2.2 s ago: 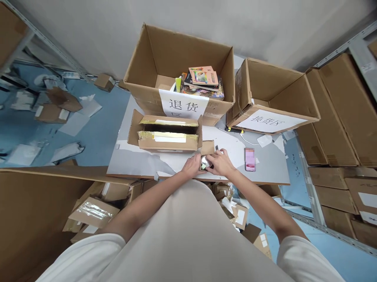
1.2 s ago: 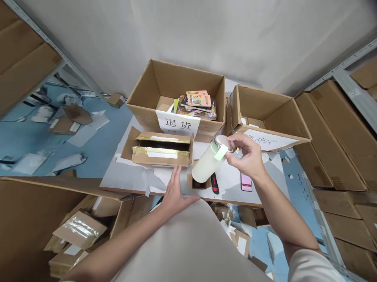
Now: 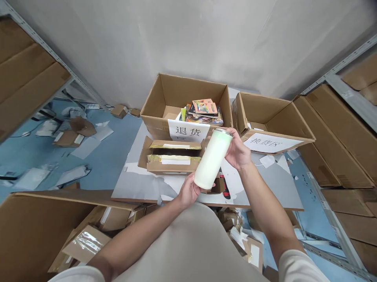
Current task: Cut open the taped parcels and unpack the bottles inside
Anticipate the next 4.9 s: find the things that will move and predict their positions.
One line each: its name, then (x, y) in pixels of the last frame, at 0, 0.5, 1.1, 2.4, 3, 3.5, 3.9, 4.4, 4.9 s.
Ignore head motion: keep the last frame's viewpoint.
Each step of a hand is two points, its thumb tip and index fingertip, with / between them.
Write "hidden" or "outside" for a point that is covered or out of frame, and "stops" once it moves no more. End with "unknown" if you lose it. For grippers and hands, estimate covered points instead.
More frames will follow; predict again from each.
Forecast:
pale green bottle: (213, 159) (210, 163) (207, 167) (218, 187) (208, 186) (212, 186) hidden hidden hidden
small green and white bottle box: (217, 185) (217, 185) (217, 185) (209, 178) (208, 181) (211, 182) (212, 184) (205, 183) (206, 186)
left hand: (196, 174)/(204, 170) (197, 186)/(194, 175) (196, 194)/(193, 179) (214, 198)/(207, 176) (211, 196)/(207, 177) (208, 196)/(206, 183) (208, 197)/(208, 184) (209, 196)/(205, 176) (206, 196)/(207, 180)
right hand: (234, 139)/(227, 133) (230, 147)/(224, 137) (226, 157)/(222, 143) (232, 193)/(231, 179) (206, 194)/(204, 181) (218, 195)/(225, 182) (214, 182)/(220, 167) (211, 193)/(206, 181) (208, 198)/(205, 185)

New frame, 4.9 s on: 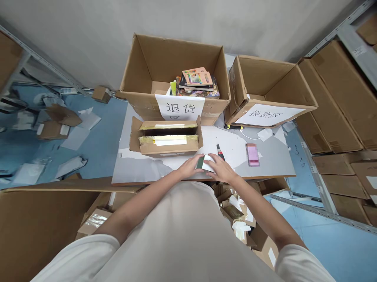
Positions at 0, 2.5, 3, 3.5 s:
long open cardboard carton: (168, 138) (168, 138) (188, 144) (274, 236)
left hand: (205, 173)/(206, 157) (127, 142)/(102, 143) (162, 164)/(163, 148) (259, 220)/(259, 208)
right hand: (207, 174)/(203, 163) (204, 155)/(205, 136) (211, 173)/(220, 158) (282, 271)/(290, 274)

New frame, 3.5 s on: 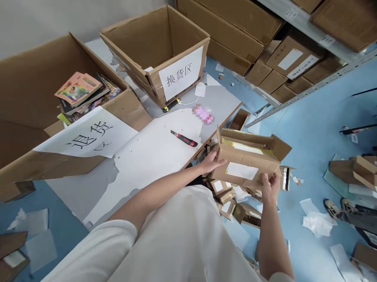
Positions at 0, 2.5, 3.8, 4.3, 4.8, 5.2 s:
long taped cardboard parcel: hidden outside (93, 205) stops
taped parcel with large white label: hidden outside outside (175, 265) (164, 277) outside
left hand: (228, 162)/(226, 152) outside outside (177, 274)/(180, 266) outside outside
right hand: (265, 175)/(271, 170) outside outside unknown

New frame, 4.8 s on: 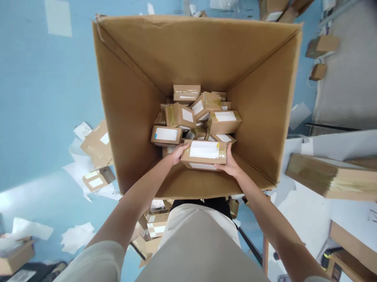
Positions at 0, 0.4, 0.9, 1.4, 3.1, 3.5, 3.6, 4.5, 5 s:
taped parcel with large white label: (204, 154) (267, 200) (355, 232) (332, 200) hidden (327, 200) stops
small taped parcel with white labels: (166, 136) (166, 136) (166, 136) (166, 136) (172, 138) (177, 137) (193, 140) (311, 258) (306, 239)
left hand: (190, 144)/(191, 146) (244, 209)/(235, 176) outside/(352, 221) (339, 216)/(321, 190) (163, 145)/(156, 136) (168, 146)/(158, 131) (180, 152)/(168, 130) (319, 259)/(317, 236) (306, 238)/(309, 217)
right hand: (213, 165)/(224, 143) (313, 224)/(321, 193) outside (369, 215)/(357, 198) (181, 142)/(184, 138) (198, 143)/(202, 137) (214, 151)/(218, 143) outside/(311, 273) (307, 261)/(308, 255)

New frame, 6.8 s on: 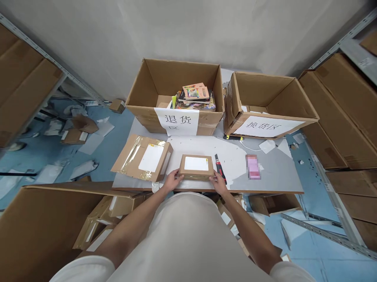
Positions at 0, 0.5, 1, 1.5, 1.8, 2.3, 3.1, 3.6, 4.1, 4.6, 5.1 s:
red and black utility knife: (220, 168) (220, 168) (220, 168) (220, 168) (220, 168) (220, 168) (219, 166) (198, 164) (196, 163) (217, 165) (236, 168)
left hand: (183, 176)/(182, 171) (180, 166)/(182, 171) (185, 176)/(185, 169) (182, 165)/(183, 169) (180, 174)/(179, 169) (185, 171)/(183, 168) (193, 180)/(194, 172) (192, 179)/(197, 172) stops
right hand: (210, 177)/(210, 169) (214, 167)/(211, 168) (209, 176)/(211, 166) (209, 166)/(208, 169) (214, 173)/(212, 168) (213, 168)/(211, 167) (220, 176)/(223, 165) (206, 169)/(195, 163) (208, 167)/(193, 162) (228, 166)/(212, 165) (250, 174)/(236, 167)

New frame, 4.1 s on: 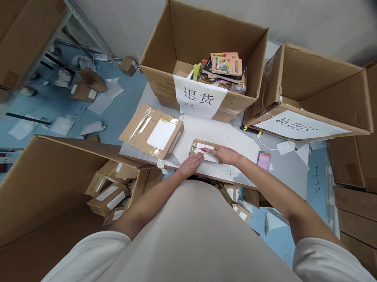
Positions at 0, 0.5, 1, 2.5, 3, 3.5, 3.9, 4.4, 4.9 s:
red and black utility knife: (206, 150) (230, 157) (250, 165) (235, 175) (242, 180) (226, 157) (223, 176) (234, 150) (233, 164)
left hand: (199, 164)/(205, 159) (197, 163)/(205, 158) (197, 164)/(206, 159) (208, 163)/(209, 143) (212, 160)/(204, 140) (200, 162)/(200, 154) (206, 141)/(209, 133) (195, 153)/(187, 149) (205, 161)/(207, 139)
right hand: (218, 157)/(204, 148) (241, 161)/(223, 155) (263, 175)/(249, 164) (233, 183)/(233, 171) (239, 181)/(240, 173) (223, 157)/(221, 155) (223, 172)/(220, 173) (233, 148)/(232, 148) (232, 169)/(232, 160)

